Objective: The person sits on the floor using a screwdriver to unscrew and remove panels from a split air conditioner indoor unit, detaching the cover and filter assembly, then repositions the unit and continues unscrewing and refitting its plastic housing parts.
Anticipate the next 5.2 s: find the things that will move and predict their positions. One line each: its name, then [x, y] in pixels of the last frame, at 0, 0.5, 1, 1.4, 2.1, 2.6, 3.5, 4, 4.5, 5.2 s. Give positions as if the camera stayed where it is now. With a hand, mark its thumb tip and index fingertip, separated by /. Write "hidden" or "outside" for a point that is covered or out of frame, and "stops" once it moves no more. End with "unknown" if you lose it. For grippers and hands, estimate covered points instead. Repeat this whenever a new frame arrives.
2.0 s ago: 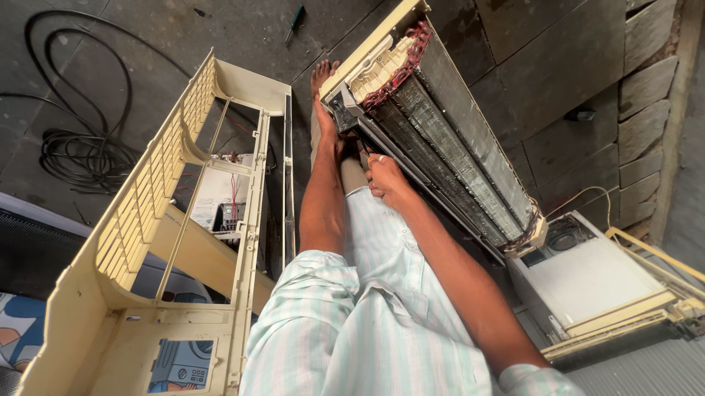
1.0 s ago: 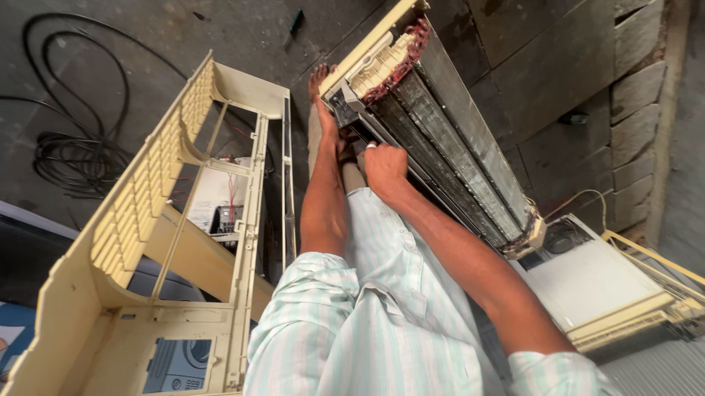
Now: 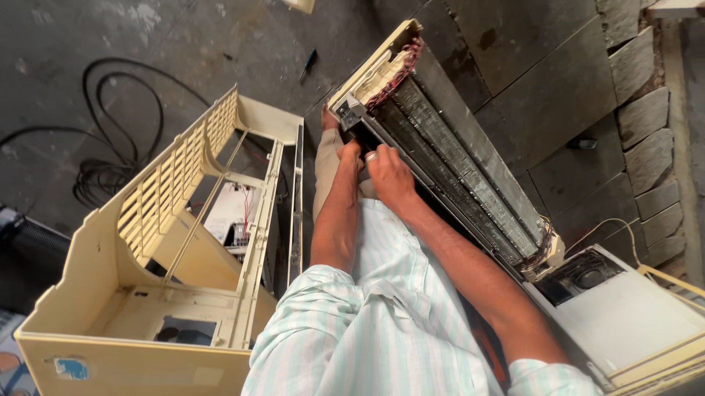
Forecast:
left hand: [365, 119]/[366, 127] [366, 124]/[366, 133] [364, 111]/[363, 120] [365, 104]/[363, 114] [365, 102]/[363, 112] [377, 121]/[372, 128] [385, 126]/[383, 136] [359, 128]/[353, 133] [355, 123]/[348, 124] [365, 115]/[359, 109]
right hand: [374, 161]/[376, 158] [371, 175]/[370, 167] [364, 174]/[371, 163] [366, 171]/[372, 156] [378, 169]/[384, 162] [376, 170]/[382, 163] [379, 173]/[382, 167] [357, 161]/[360, 148] [339, 138]/[346, 122] [379, 143]/[375, 123]

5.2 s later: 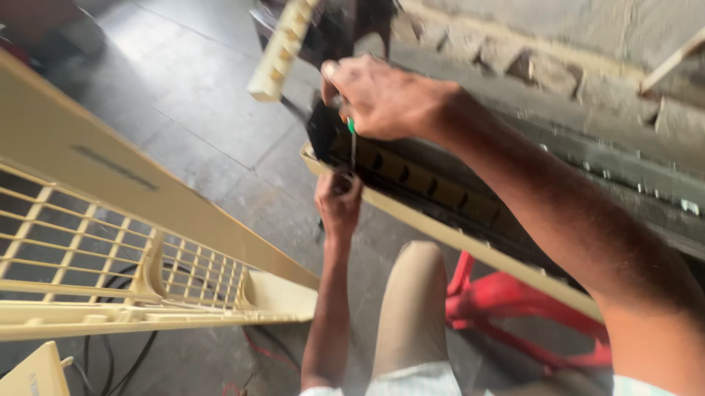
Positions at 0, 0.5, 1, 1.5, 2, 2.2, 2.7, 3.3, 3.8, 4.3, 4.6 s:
green-handled screwdriver: [352, 130] [338, 132] [341, 141] [354, 149] [508, 158] outside outside outside outside outside outside
left hand: [359, 176]/[348, 171] [356, 172]/[345, 167] [356, 172]/[347, 167] [359, 176]/[348, 167] [392, 195]/[389, 194] [506, 281]/[516, 288] outside outside outside outside outside
right hand: [344, 108]/[329, 89] [322, 121]/[317, 108] [310, 111]/[319, 77] [337, 116]/[323, 76] [498, 179]/[521, 141] outside outside outside outside outside outside

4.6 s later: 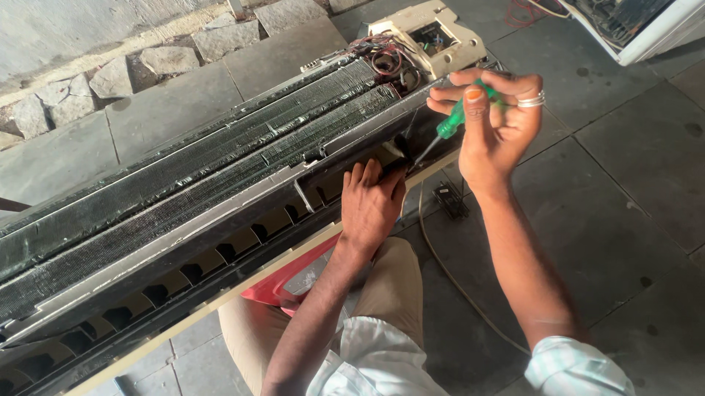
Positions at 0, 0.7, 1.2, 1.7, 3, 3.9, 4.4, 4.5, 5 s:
green-handled screwdriver: [449, 124] [447, 125] [446, 124] [418, 149] [408, 160] [450, 244] [280, 310] [248, 313] [118, 362]
left hand: [399, 182]/[403, 167] [395, 184]/[406, 165] [398, 183]/[405, 164] [406, 188]/[389, 171] [399, 189]/[378, 172] [345, 287]/[338, 275] [240, 362]/[254, 349] [200, 384]/[215, 375] outside
right hand: [470, 91]/[488, 87] [465, 92]/[485, 87] [481, 90]/[488, 86] [462, 77]/[457, 105] [462, 93]/[453, 129] [546, 208]/[510, 236] [306, 238]/[304, 279] [280, 236]/[262, 282] [135, 268]/[121, 324]

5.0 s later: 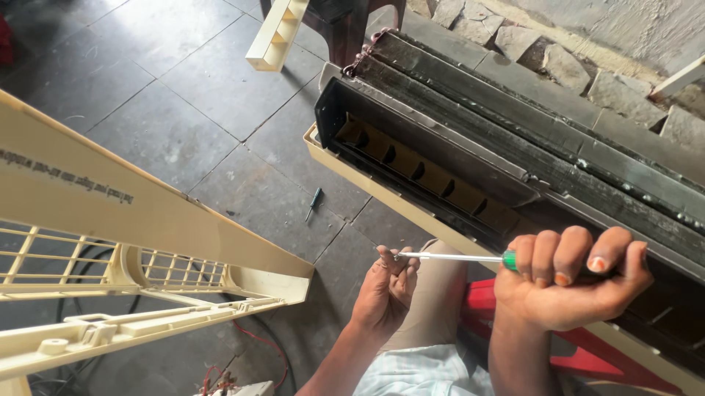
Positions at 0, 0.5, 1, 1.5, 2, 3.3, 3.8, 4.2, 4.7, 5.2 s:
green-handled screwdriver: [504, 260] [494, 250] [484, 244] [402, 177] [351, 127] [363, 103] [364, 121] [357, 124] [361, 122] [364, 122]
left hand: [385, 254]/[395, 254] [379, 242]/[390, 244] [380, 247]/[384, 259] [375, 226]/[374, 216] [361, 171]/[359, 160] [348, 187]/[340, 179] [368, 188]/[360, 164] stops
right hand: [645, 252]/[594, 269] [630, 239]/[577, 256] [616, 218]/[559, 241] [460, 128]/[439, 133] [342, 127]/[346, 91] [359, 118]/[350, 71] [354, 139]/[346, 85] [340, 147]/[328, 82] [355, 128]/[335, 87] [357, 129]/[340, 90]

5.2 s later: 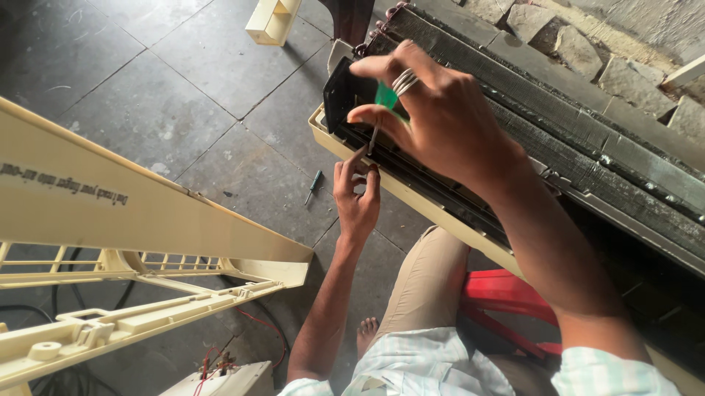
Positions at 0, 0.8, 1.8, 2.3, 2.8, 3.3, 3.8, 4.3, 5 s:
green-handled screwdriver: [382, 105] [382, 100] [378, 108] [377, 113] [383, 102] [375, 107] [372, 130] [380, 117] [385, 92]
left hand: [374, 171]/[367, 147] [373, 169]/[365, 148] [374, 170]/[366, 148] [374, 170]/[367, 148] [374, 169]/[367, 149] [372, 166]/[336, 154] [374, 157]/[366, 151] [374, 161]/[371, 152] [374, 160]/[368, 146]
right hand: [373, 113]/[358, 69] [356, 119]/[353, 62] [359, 122]/[354, 64] [364, 116]/[348, 85] [374, 115]/[367, 62] [370, 118]/[362, 84] [338, 62]/[381, 92] [386, 18]/[397, 69] [384, 6]/[382, 69]

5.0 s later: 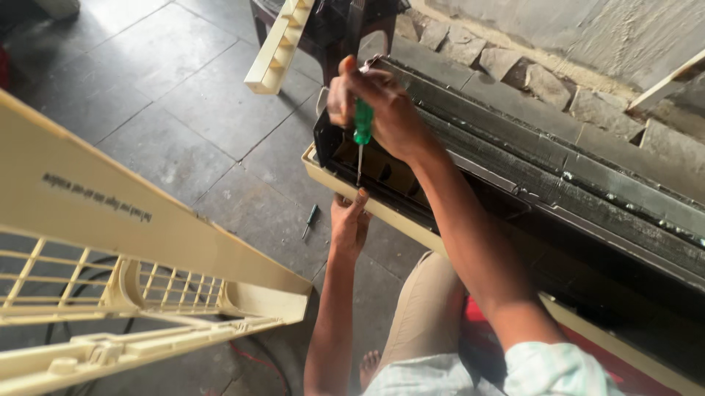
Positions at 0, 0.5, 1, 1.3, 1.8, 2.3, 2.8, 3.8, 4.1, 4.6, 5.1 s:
green-handled screwdriver: [362, 130] [359, 153] [358, 170] [362, 159] [563, 209] [612, 263] [618, 258] outside outside outside outside
air conditioner indoor unit with exposed coil: [562, 209] [562, 209] [562, 209] [562, 209] [562, 209] [562, 209] [562, 209] [612, 255] [624, 257] [645, 268] [646, 267]
left hand: [362, 191]/[357, 179] [367, 199]/[359, 182] [367, 199]/[361, 185] [366, 195]/[359, 187] [358, 187]/[330, 178] [396, 223]/[359, 203] [391, 238]/[364, 218] [596, 254]/[614, 235] [574, 246]/[579, 233] [562, 250]/[570, 236] [547, 251]/[561, 240]
right hand: [355, 62]/[359, 111] [343, 79]/[372, 119] [339, 77]/[353, 123] [366, 55]/[367, 106] [529, 186]/[518, 199] [580, 234]/[591, 227] [588, 234]/[593, 229] outside outside outside outside

